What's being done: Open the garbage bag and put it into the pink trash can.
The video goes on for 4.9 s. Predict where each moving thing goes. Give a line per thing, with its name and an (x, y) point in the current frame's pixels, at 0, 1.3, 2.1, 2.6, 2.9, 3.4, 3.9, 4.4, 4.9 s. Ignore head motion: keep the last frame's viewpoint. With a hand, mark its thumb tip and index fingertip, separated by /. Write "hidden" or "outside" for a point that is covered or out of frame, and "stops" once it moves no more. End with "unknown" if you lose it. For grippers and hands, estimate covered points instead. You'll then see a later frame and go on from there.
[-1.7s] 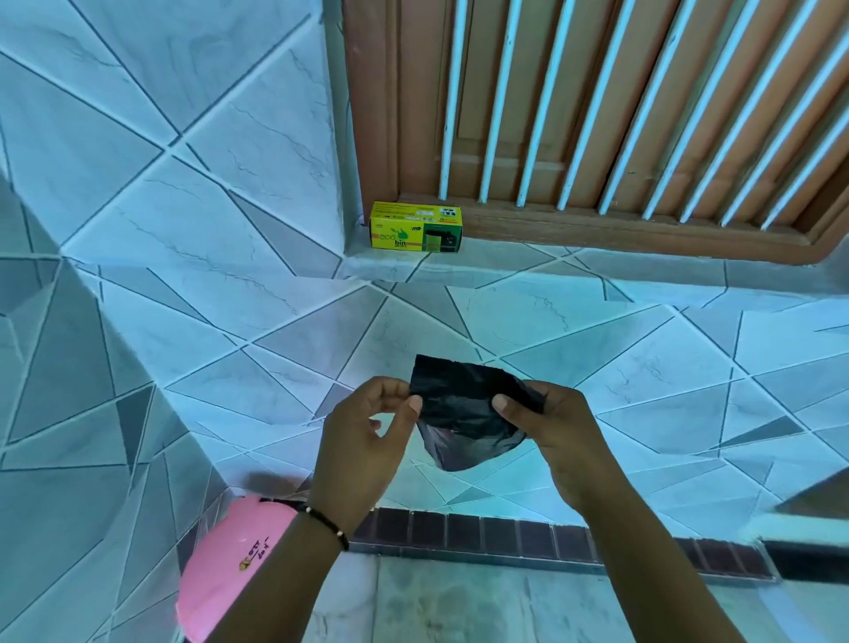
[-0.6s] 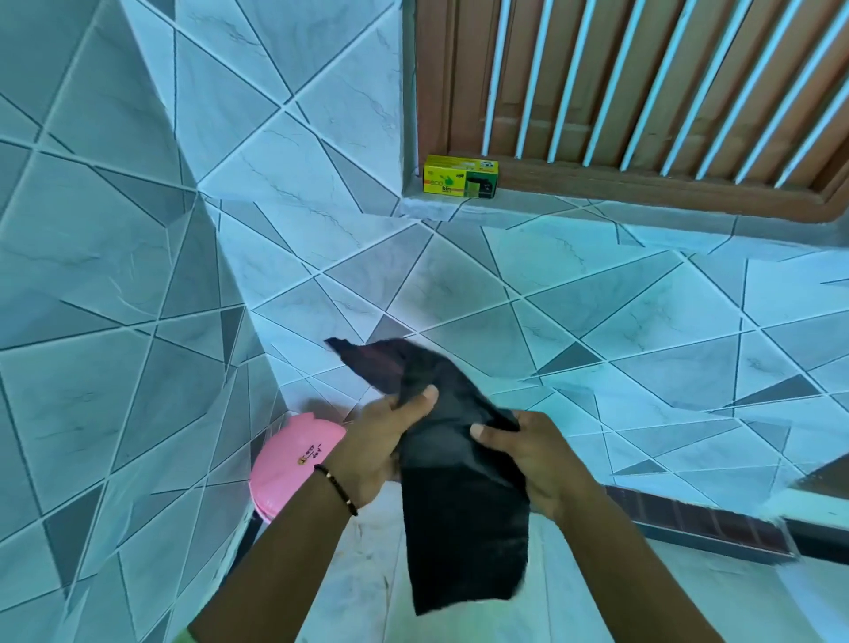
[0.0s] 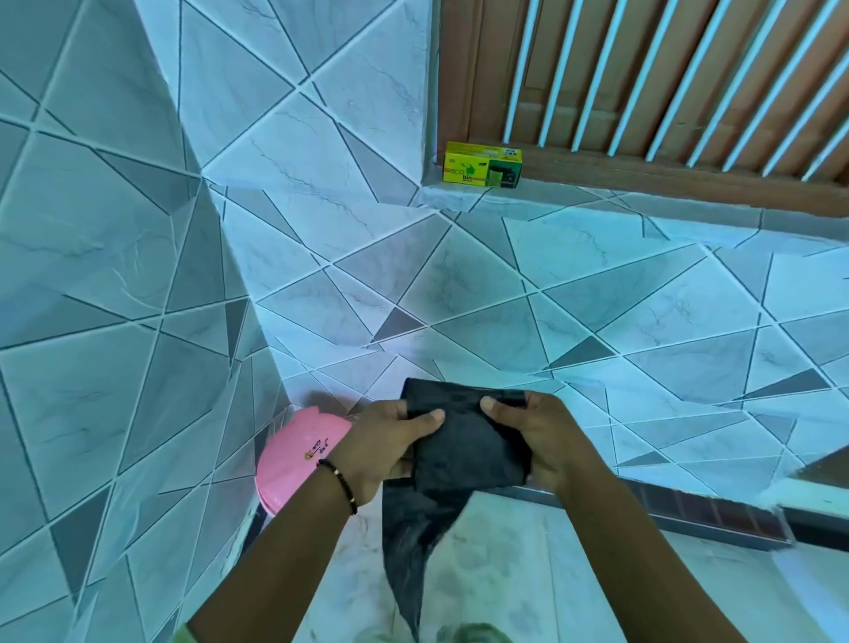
black garbage bag: (458, 457) (497, 456) (471, 453) (446, 385) (433, 373) (436, 386) (434, 369) (453, 402) (479, 438)
left hand: (447, 409)/(453, 415) (478, 410)/(478, 419) (436, 374)/(448, 382) (386, 361)/(407, 358) (381, 326)/(408, 324) (399, 329)/(429, 320) (371, 313)/(389, 293) (426, 340)/(447, 331) (480, 360)/(480, 380)
right hand: (475, 407)/(471, 406) (480, 397)/(488, 413) (493, 398)/(488, 397) (502, 414)/(496, 407) (450, 458)/(466, 428) (445, 532)/(439, 395) (468, 448)/(474, 450) (460, 405)/(466, 394) (486, 387)/(488, 391)

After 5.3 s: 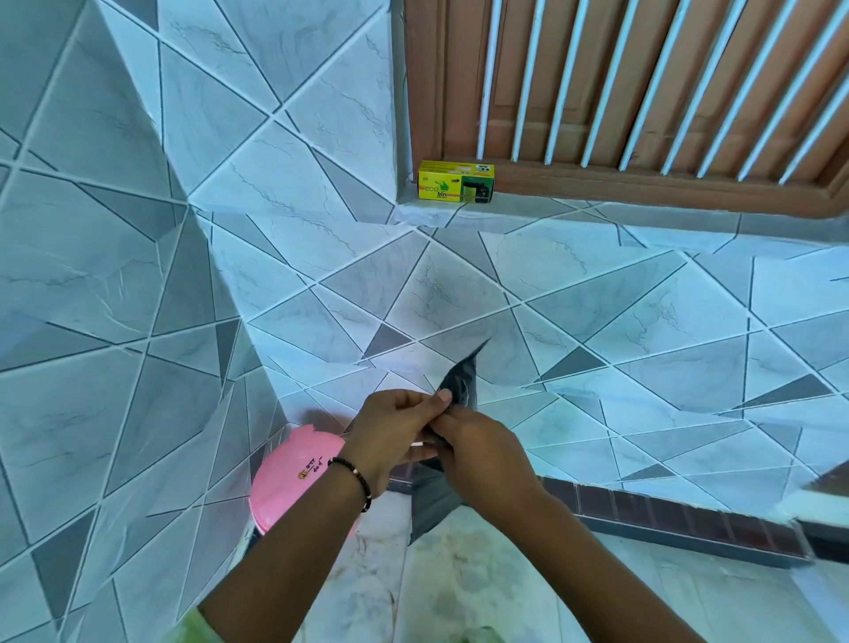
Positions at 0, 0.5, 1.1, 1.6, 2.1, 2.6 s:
black garbage bag: (440, 444) (428, 478) (426, 498) (472, 446) (444, 462) (444, 458)
left hand: (450, 393)/(448, 408) (432, 406)/(429, 406) (448, 431)/(425, 430) (367, 391)/(367, 387) (346, 373)/(352, 375) (419, 389)/(380, 354)
right hand: (435, 436)/(415, 410) (441, 432)/(431, 443) (435, 418)/(435, 427) (527, 397)/(524, 404) (508, 437)/(456, 435) (474, 437)/(439, 411)

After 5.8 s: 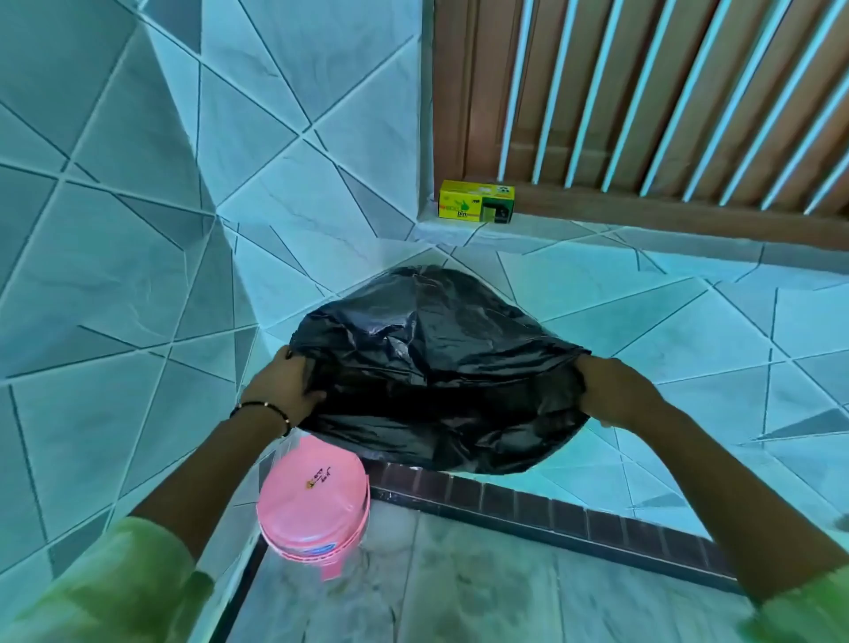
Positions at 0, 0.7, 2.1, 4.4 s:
black garbage bag: (435, 371) (417, 466) (281, 381) (279, 437)
left hand: (322, 391)/(307, 369) (307, 470)/(293, 443) (158, 411)/(166, 378) (150, 469)/(166, 418)
right hand: (587, 394)/(578, 382) (549, 428)/(538, 415) (397, 361)/(395, 354) (396, 401)/(394, 393)

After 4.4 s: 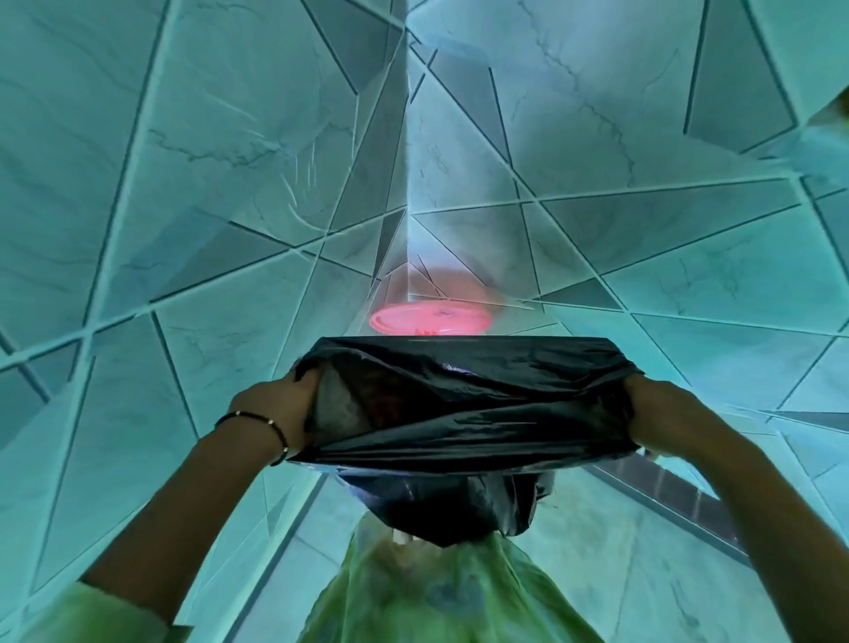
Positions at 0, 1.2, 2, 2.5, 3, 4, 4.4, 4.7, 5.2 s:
black garbage bag: (464, 424) (423, 383) (425, 390) (426, 393) (428, 409) (420, 412) (419, 418) (422, 424) (422, 415)
left hand: (310, 421)/(323, 352) (360, 394)/(342, 369) unknown
right hand: (633, 423)/(624, 402) (502, 408)/(497, 401) unknown

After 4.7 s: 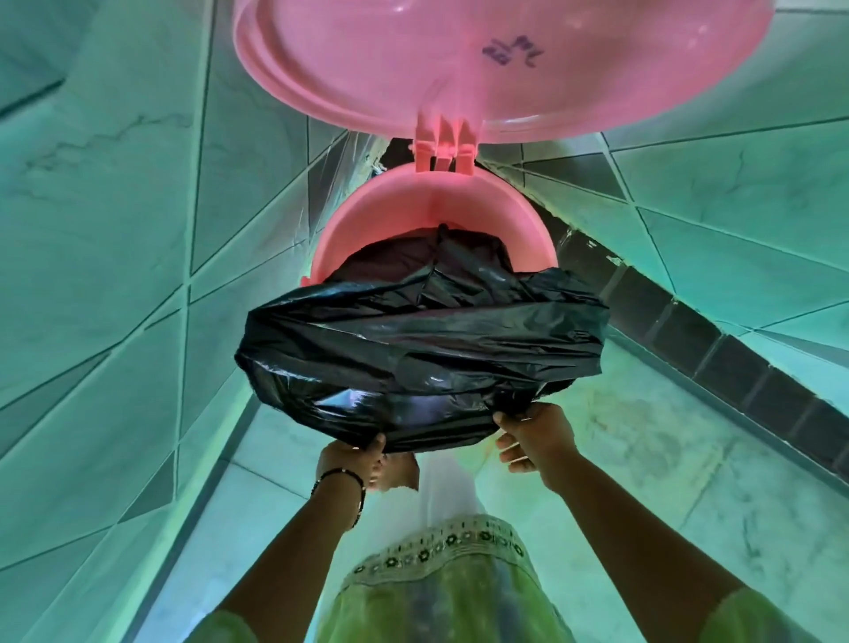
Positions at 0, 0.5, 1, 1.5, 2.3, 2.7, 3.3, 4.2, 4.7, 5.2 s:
black garbage bag: (427, 342) (430, 335) (440, 356) (427, 321) (421, 314) (434, 313) (430, 303) (440, 290) (437, 286) (433, 287)
left hand: (385, 436)/(379, 449) (376, 392)/(367, 402) (349, 416)/(360, 424) (348, 378)/(361, 368) (319, 316)/(337, 305) (295, 316)/(317, 311) (302, 277)/(311, 265) (337, 245)/(318, 201) (340, 209)/(336, 210) (348, 377)/(362, 367)
right hand: (494, 417)/(502, 427) (456, 390)/(454, 348) (496, 263)/(494, 260) (461, 348)/(473, 273) (522, 292)/(523, 291) (584, 274)/(576, 297) (540, 231)/(548, 213) (534, 190)/(542, 200) (509, 182)/(506, 186) (518, 361)/(506, 369)

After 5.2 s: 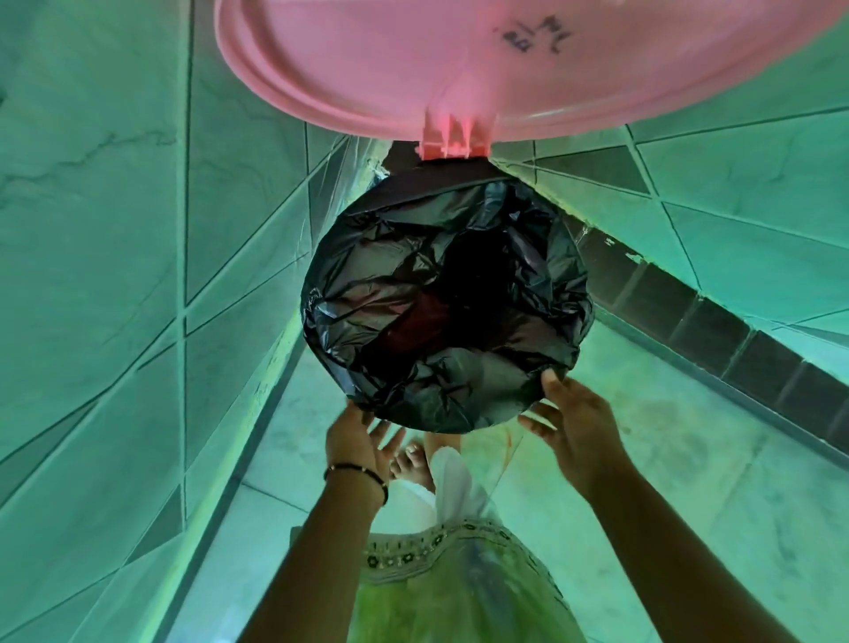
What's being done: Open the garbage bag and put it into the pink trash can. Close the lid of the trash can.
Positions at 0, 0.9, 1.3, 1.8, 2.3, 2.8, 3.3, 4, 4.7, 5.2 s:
black garbage bag: (447, 298) (460, 306) (458, 298) (463, 296) (458, 300) (453, 298) (453, 302) (458, 319) stops
pink trash can lid: (515, 53) (515, 53) (515, 53) (515, 53) (515, 53) (515, 53) (515, 53) (515, 53) (538, 39) (461, 294)
left hand: (360, 398)/(374, 386) (402, 336)/(361, 286) (363, 272)/(325, 240) (350, 272)/(327, 240) (372, 191)/(360, 207) (403, 422)/(414, 409) (393, 430)/(407, 422) (308, 374)/(324, 367) (275, 16)/outside (387, 410)/(428, 330)
right hand: (543, 375)/(530, 384) (558, 324)/(578, 287) (590, 242)/(564, 256) (614, 214)/(589, 224) (516, 173)/(513, 204) (507, 412)/(505, 405) (517, 411)/(522, 411) (604, 332)/(586, 329) outside (588, 392)/(556, 295)

